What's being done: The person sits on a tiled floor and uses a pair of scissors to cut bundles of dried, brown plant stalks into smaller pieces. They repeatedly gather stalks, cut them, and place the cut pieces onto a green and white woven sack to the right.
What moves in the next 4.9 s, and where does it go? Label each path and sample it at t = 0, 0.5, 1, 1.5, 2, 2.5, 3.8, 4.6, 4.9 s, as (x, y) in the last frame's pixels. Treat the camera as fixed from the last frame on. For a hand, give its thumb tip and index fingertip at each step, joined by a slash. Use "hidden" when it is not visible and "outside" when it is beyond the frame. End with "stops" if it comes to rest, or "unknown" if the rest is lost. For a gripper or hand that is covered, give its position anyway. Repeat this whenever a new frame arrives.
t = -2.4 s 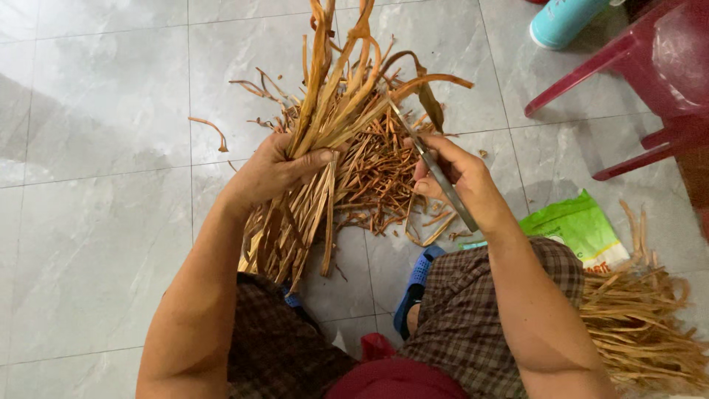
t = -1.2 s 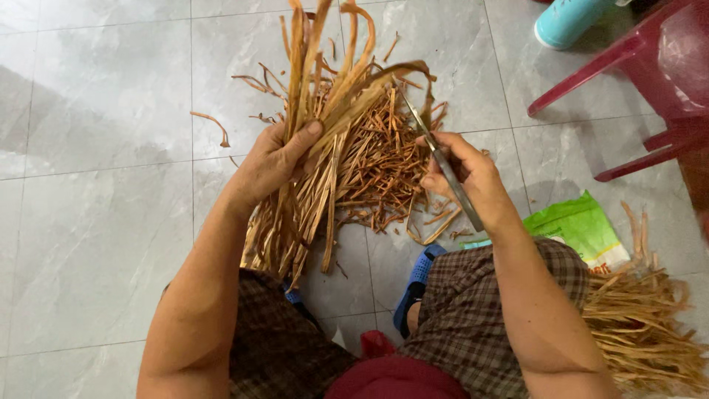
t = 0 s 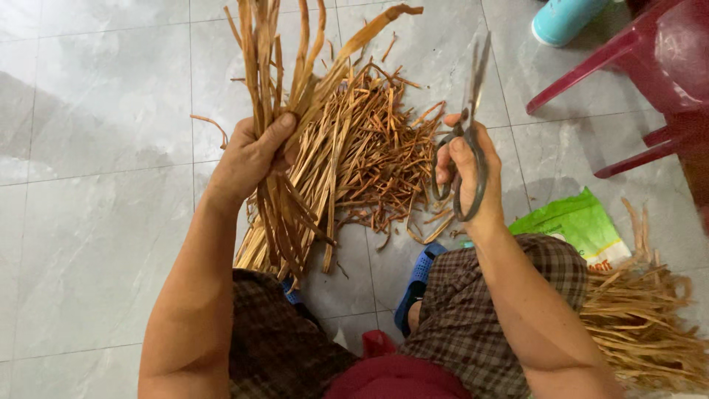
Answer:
metal scissors: (466, 124) (459, 122) (485, 125) (413, 157) (432, 147) (452, 136) (394, 172) (401, 171) (398, 168)
bundle of curly-tipped dried stalks: (275, 133) (284, 145) (279, 145) (304, 151) (312, 159) (308, 154) stops
left hand: (291, 117)/(293, 147) (299, 139)/(301, 162) (300, 139)/(299, 158) (328, 153)/(313, 168) (333, 168)/(324, 168) (328, 162)/(318, 160) (323, 147)/(326, 135) (314, 141)/(337, 128) (314, 149)/(329, 143)
right hand: (451, 143)/(441, 125) (442, 145)/(441, 120) (450, 145)/(466, 115) (398, 192)/(405, 149) (414, 176)/(424, 134) (427, 162)/(431, 133) (387, 206)/(390, 163) (387, 202)/(394, 160) (387, 201)/(395, 158)

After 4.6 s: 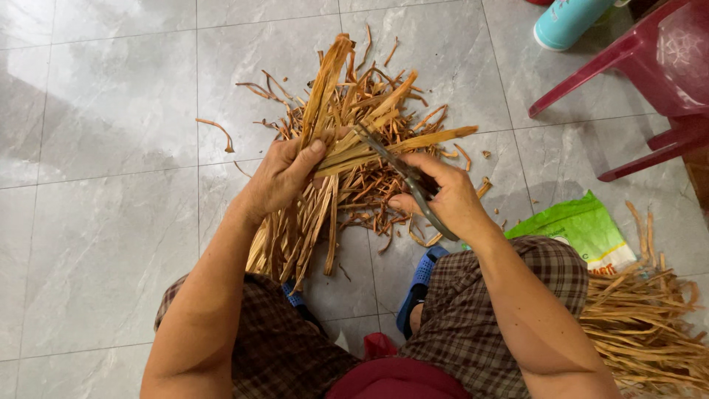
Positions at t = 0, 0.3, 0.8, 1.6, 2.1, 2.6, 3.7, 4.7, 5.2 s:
metal scissors: (405, 173) (403, 170) (410, 167) (403, 181) (404, 181) (398, 183) (393, 177) (521, 112) (397, 163)
bundle of curly-tipped dried stalks: (312, 153) (310, 155) (310, 156) (310, 156) (311, 160) (320, 169) (314, 160) (254, 153) (238, 155)
left hand: (320, 143)/(343, 130) (319, 150)/(334, 145) (324, 154)/(323, 156) (328, 147)/(340, 145) (319, 141)/(332, 144) (335, 157)/(314, 180) (315, 133)/(316, 164) (242, 111)/(283, 131) (217, 106)/(275, 118)
right hand: (392, 203)/(398, 162) (391, 203)/(400, 160) (402, 201)/(415, 151) (393, 208)/(398, 168) (392, 210)/(394, 169) (385, 210)/(388, 172) (383, 206)/(387, 167) (518, 119)/(495, 111) (400, 170)/(380, 168)

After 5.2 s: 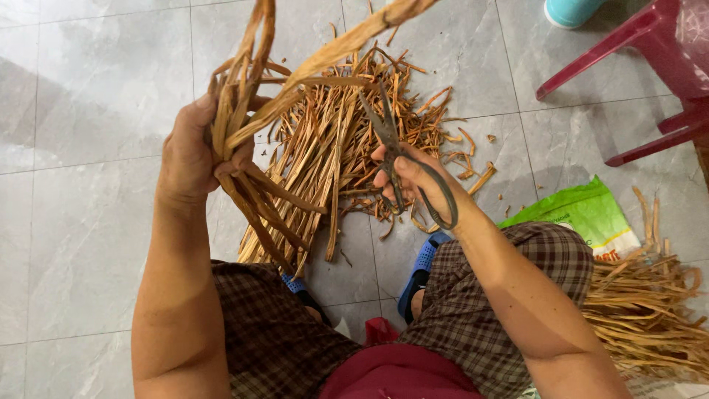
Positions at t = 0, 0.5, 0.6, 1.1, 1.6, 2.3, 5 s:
metal scissors: (395, 151) (420, 140) (396, 156) (396, 131) (428, 119) (350, 150) (569, 292)
bundle of curly-tipped dried stalks: (229, 144) (240, 141) (240, 140) (253, 149) (246, 148) (319, 146) (598, 288)
left hand: (205, 92)/(267, 105) (222, 96)/(281, 110) (219, 94)/(279, 107) (244, 102)/(290, 122) (233, 103)/(279, 122) (250, 73)/(321, 76) (272, 99)/(282, 96)
right hand: (399, 158)/(378, 157) (412, 140)/(396, 145) (396, 155)/(376, 162) (382, 137)/(373, 132) (406, 129)/(412, 113) (329, 195)/(346, 131) (562, 280)/(568, 287)

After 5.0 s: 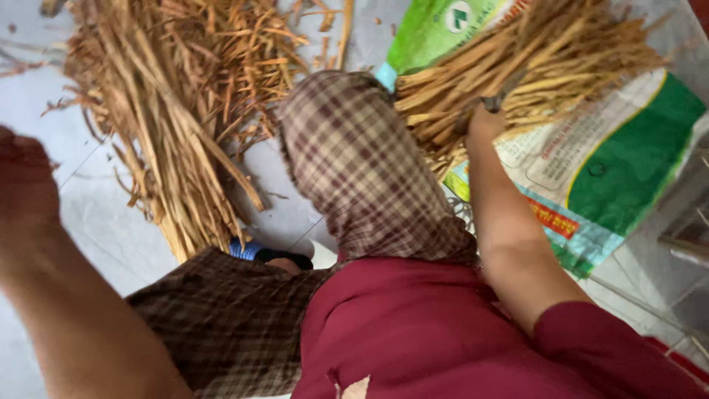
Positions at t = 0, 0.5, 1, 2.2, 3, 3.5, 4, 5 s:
metal scissors: (495, 100) (517, 99) (590, 56) (160, 32) (155, 26) (165, 28) (100, 75) (63, 102)
bundle of flat dried stalks: hidden hidden hidden (203, 146) (186, 146) (56, 173) (103, 163) (256, 155)
left hand: outside (25, 118)/(39, 121) (231, 157)/(231, 158) (248, 177)/(198, 177) (178, 145)/(185, 145) outside/(6, 136) (46, 154)/(39, 129) (132, 184)/(95, 173)
right hand: (484, 91)/(494, 94) (499, 105)/(503, 105) (571, 3)/outside (157, 50)/(160, 39) (150, 45)/(147, 33) (155, 51)/(151, 35) (82, 96)/(84, 75) (145, 108)/(148, 121)

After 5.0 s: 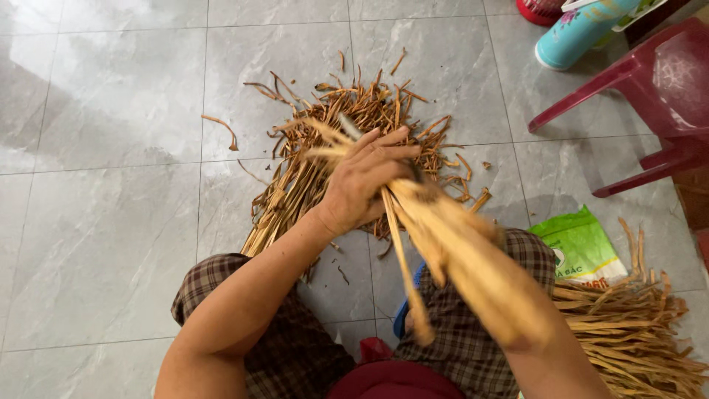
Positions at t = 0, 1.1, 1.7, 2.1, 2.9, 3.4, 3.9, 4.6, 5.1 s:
metal scissors: (357, 133) (522, 106) (459, 155) (456, 160) (400, 135) (448, 122) (439, 122) (470, 111) (447, 139)
bundle of flat dried stalks: (427, 222) (365, 183) (353, 192) (349, 190) (351, 189) (361, 185) (362, 180) (364, 185) (351, 180)
left hand: (406, 189)/(409, 174) (379, 188)/(378, 194) (376, 194)/(376, 197) (371, 188)/(373, 193) (379, 179)/(384, 178) (380, 180)/(388, 172) (380, 169)/(380, 137) (384, 180)/(383, 160) (381, 185)/(378, 173)
right hand: (393, 161)/(376, 166) (485, 127)/(512, 75) (455, 192)/(453, 137) (451, 189)/(447, 139) (394, 164)/(411, 123) (420, 147)/(450, 106) (413, 149)/(439, 110) (442, 133)/(470, 98) (428, 156)/(437, 118)

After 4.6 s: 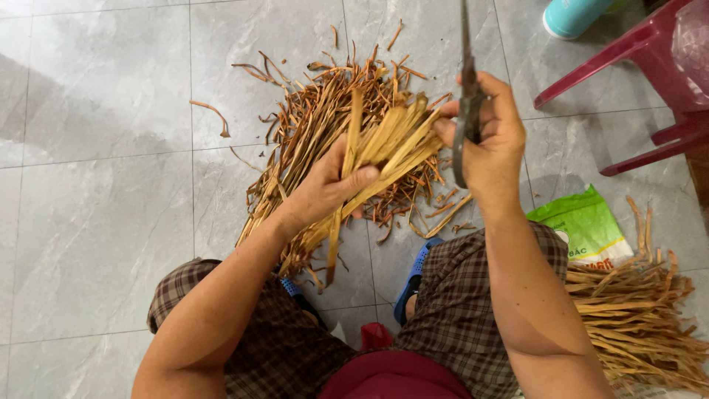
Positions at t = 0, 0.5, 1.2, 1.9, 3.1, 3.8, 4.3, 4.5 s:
metal scissors: (469, 93) (445, 125) (389, 125) (417, 119) (397, 148) stops
bundle of flat dried stalks: (357, 175) (344, 170) (353, 161) (356, 162) (312, 141) (312, 141) (319, 151) (320, 150)
left hand: (375, 171)/(375, 149) (374, 176)/(371, 162) (375, 170)/(364, 119) (377, 177)/(368, 124) (312, 122)/(315, 104) (307, 122)/(311, 154) (332, 141)/(335, 106) (332, 142)/(336, 106)
right hand: (438, 118)/(468, 78) (424, 144)/(433, 102) (390, 151)/(396, 98) (397, 137)/(415, 96) (387, 182)/(394, 140) stops

